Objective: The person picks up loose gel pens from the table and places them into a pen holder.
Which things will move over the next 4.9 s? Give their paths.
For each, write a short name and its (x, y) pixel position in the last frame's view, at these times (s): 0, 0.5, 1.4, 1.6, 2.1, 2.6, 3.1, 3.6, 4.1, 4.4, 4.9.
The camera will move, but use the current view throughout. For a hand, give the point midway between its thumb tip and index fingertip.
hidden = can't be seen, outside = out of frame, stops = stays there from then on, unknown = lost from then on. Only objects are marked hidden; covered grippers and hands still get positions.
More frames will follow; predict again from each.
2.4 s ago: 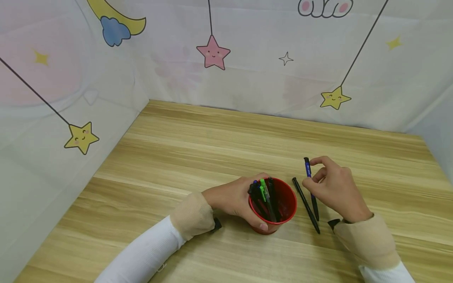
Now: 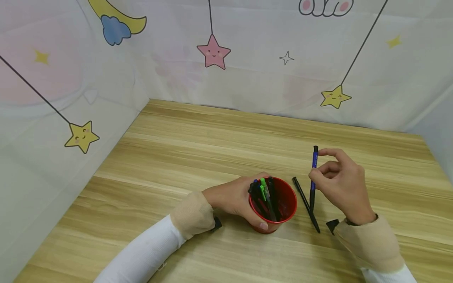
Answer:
blue and black gel pen: (314, 178) (313, 177) (315, 175) (316, 175) (316, 175) (317, 174) (318, 172) (319, 170) (318, 169) (316, 168) (311, 170)
right hand: (309, 161) (310, 161) (314, 158) (315, 158) (316, 158) (317, 157) (319, 156) (321, 153) (320, 153) (319, 154) (313, 157)

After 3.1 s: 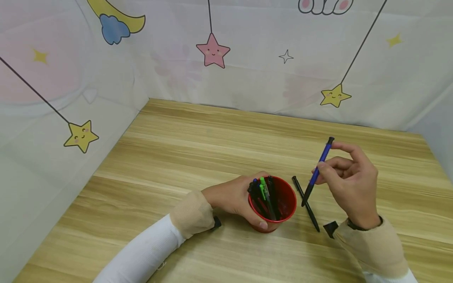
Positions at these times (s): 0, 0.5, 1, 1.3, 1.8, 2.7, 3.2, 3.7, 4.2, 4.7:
blue and black gel pen: (317, 171) (318, 169) (317, 168) (316, 167) (310, 169) (282, 209) stops
right hand: (318, 155) (320, 152) (319, 152) (318, 153) (312, 156) (287, 176) (286, 175) (286, 175) (287, 178) (287, 179)

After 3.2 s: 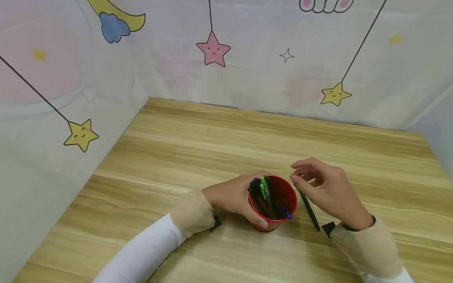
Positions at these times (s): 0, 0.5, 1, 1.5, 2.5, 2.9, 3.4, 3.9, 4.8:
black gel pen: (306, 203) (306, 203) (306, 203) (306, 203) (306, 203) (308, 201) (309, 200) (310, 198) (307, 190)
right hand: (287, 174) (287, 174) (287, 177) (288, 178) (296, 188) (296, 188) (297, 189) (297, 186) (296, 178)

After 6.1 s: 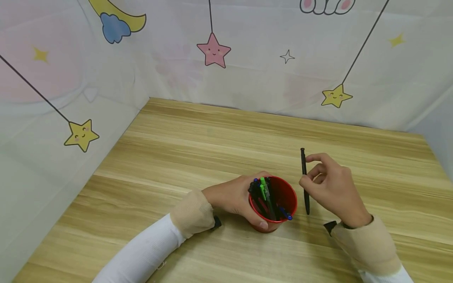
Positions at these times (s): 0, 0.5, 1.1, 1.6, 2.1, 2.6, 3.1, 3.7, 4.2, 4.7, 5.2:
black gel pen: (305, 181) (305, 177) (309, 174) (314, 171) (315, 168) (313, 166) (304, 170) (269, 193) stops
right hand: (300, 169) (302, 167) (307, 163) (312, 160) (315, 157) (312, 159) (303, 164) (288, 177) (286, 179) stops

